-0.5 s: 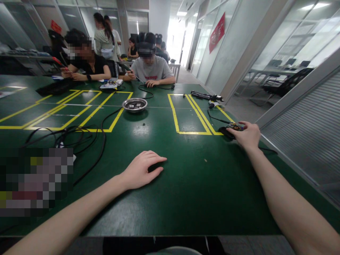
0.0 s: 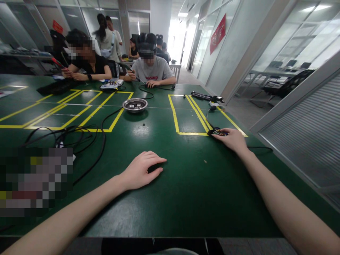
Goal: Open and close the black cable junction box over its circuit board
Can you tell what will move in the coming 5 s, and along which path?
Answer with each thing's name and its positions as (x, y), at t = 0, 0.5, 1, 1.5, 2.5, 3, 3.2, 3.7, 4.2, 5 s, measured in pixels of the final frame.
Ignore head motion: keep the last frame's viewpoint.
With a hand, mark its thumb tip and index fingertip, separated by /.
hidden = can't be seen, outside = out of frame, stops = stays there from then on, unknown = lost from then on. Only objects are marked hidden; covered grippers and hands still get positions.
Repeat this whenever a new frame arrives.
green circuit board with attached black power cable: (211, 147) (171, 177) (169, 168) (168, 168) (167, 160) (167, 160) (167, 160) (167, 160) (166, 159) (170, 169)
black plastic junction box base: (215, 145) (199, 161) (172, 187) (168, 182) (168, 173) stops
black plastic junction box lid: hidden (158, 176) (165, 155) (164, 154) (165, 148) stops
left hand: (162, 169)/(168, 163) (171, 191)/(164, 174) (164, 181)/(168, 162) (162, 172)/(166, 159) (156, 160)/(158, 160) (156, 160)/(158, 159) (156, 160)/(159, 160) (156, 162)/(159, 160) (156, 159)/(158, 159) (154, 169)/(156, 170)

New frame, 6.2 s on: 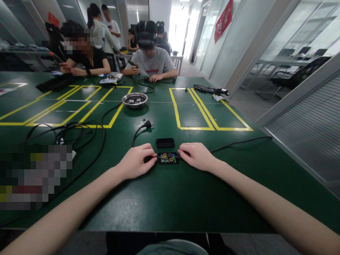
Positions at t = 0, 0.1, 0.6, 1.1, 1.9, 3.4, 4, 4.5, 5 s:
black plastic junction box lid: (165, 142) (165, 142) (165, 142) (165, 147) (168, 146) (168, 149) (169, 155) stops
left hand: (155, 158)/(154, 162) (155, 158)/(154, 162) (157, 156)/(154, 162) (155, 149)/(156, 146) (156, 148)/(157, 148) (155, 149)/(156, 151) (155, 151)/(158, 153) (157, 153)/(160, 153) (159, 153)/(162, 155)
right hand: (179, 151)/(186, 158) (178, 151)/(185, 158) (176, 149)/(181, 155) (175, 148)/(174, 148) (177, 146)/(178, 148) (177, 145)/(180, 150) (177, 149)/(179, 154) (176, 152)/(178, 154) (171, 161)/(164, 156)

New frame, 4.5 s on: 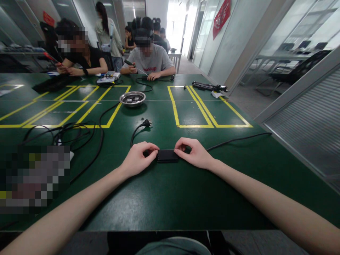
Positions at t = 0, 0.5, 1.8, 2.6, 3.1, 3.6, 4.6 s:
left hand: (156, 152)/(159, 152) (158, 152)/(161, 154) (162, 158)/(164, 155) (164, 161)/(164, 153) (167, 166)/(166, 153) (167, 164)/(162, 155) (164, 160)/(164, 148)
right hand: (175, 150)/(177, 153) (170, 159)/(163, 155) (173, 161)/(165, 152) (169, 163)/(167, 153) (172, 162)/(167, 154) (172, 163)/(164, 152) (171, 161)/(162, 149)

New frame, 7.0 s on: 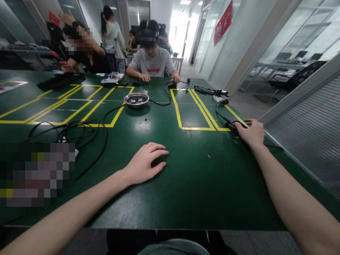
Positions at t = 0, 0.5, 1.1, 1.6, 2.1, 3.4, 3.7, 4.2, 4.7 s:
green circuit board with attached black power cable: (242, 125) (246, 124) (221, 126) (173, 172) (174, 167) (170, 157) stops
black plastic junction box base: (233, 128) (234, 129) (212, 130) (175, 189) (176, 185) (169, 172) (169, 172) (172, 170) (173, 171)
black plastic junction box lid: hidden hidden hidden (161, 166) (169, 148) (170, 147) (170, 146) stops
left hand: (164, 163)/(169, 156) (164, 164)/(170, 158) (165, 166)/(170, 161) (171, 177)/(171, 161) (170, 180)/(170, 157) (159, 156)/(162, 158) (159, 158)/(162, 157) (161, 159)/(163, 154) (161, 158)/(162, 154)
right hand: (236, 123)/(241, 123) (239, 124)/(242, 123) (216, 127)/(218, 125) (174, 178)/(165, 171) (176, 172)/(169, 164) (175, 168)/(172, 151) (176, 170)/(171, 152) (177, 169)/(168, 150) (176, 167)/(168, 148)

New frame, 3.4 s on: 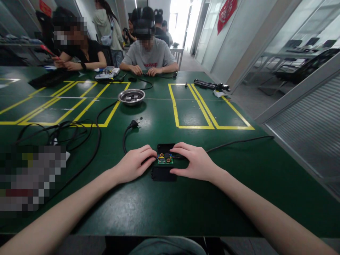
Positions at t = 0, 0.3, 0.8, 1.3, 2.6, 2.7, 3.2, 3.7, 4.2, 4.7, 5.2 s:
green circuit board with attached black power cable: (165, 159) (165, 159) (165, 159) (164, 157) (165, 156) (165, 156) (164, 156) (167, 162) (167, 171) (165, 165) (166, 164)
black plastic junction box base: (164, 174) (164, 174) (167, 173) (168, 175) (167, 173) (167, 173) (168, 174) (168, 174) (168, 174) (165, 169) (166, 167)
left hand: (154, 158)/(157, 159) (154, 160)/(157, 158) (156, 161)/(159, 155) (156, 159)/(158, 155) (155, 158)/(157, 154) (155, 158)/(157, 154) (153, 158)/(155, 158) (151, 163)/(151, 164) (150, 172)/(149, 174) (149, 166)/(149, 169) (152, 165)/(153, 168)
right hand: (170, 171)/(168, 153) (171, 172)/(167, 154) (172, 171)/(164, 151) (171, 169)/(164, 149) (170, 165)/(164, 143) (170, 166)/(165, 144) (180, 156)/(180, 157) (184, 161)/(184, 163) (184, 168)/(185, 170) (180, 160)/(181, 166) (178, 158)/(177, 163)

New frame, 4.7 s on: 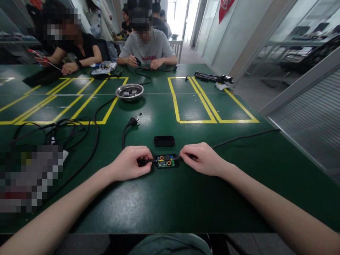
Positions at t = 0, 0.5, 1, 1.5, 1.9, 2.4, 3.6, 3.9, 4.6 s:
black plastic junction box lid: (164, 141) (164, 141) (164, 141) (164, 141) (165, 145) (164, 146) (165, 146) (165, 146) (165, 153)
left hand: (150, 163)/(149, 166) (153, 162)/(153, 164) (153, 162)/(149, 167) (153, 154)/(152, 156) (153, 149)/(158, 150) (154, 148)/(156, 141) (155, 150)/(153, 149) (154, 150)/(153, 149) (153, 151)/(154, 154)
right hand: (182, 156)/(182, 162) (179, 154)/(179, 159) (179, 154)/(179, 159) (180, 151)/(176, 149) (176, 150)/(173, 150) (175, 149)/(174, 150) (176, 149)/(178, 150) (177, 148)/(178, 147) (177, 153)/(175, 148)

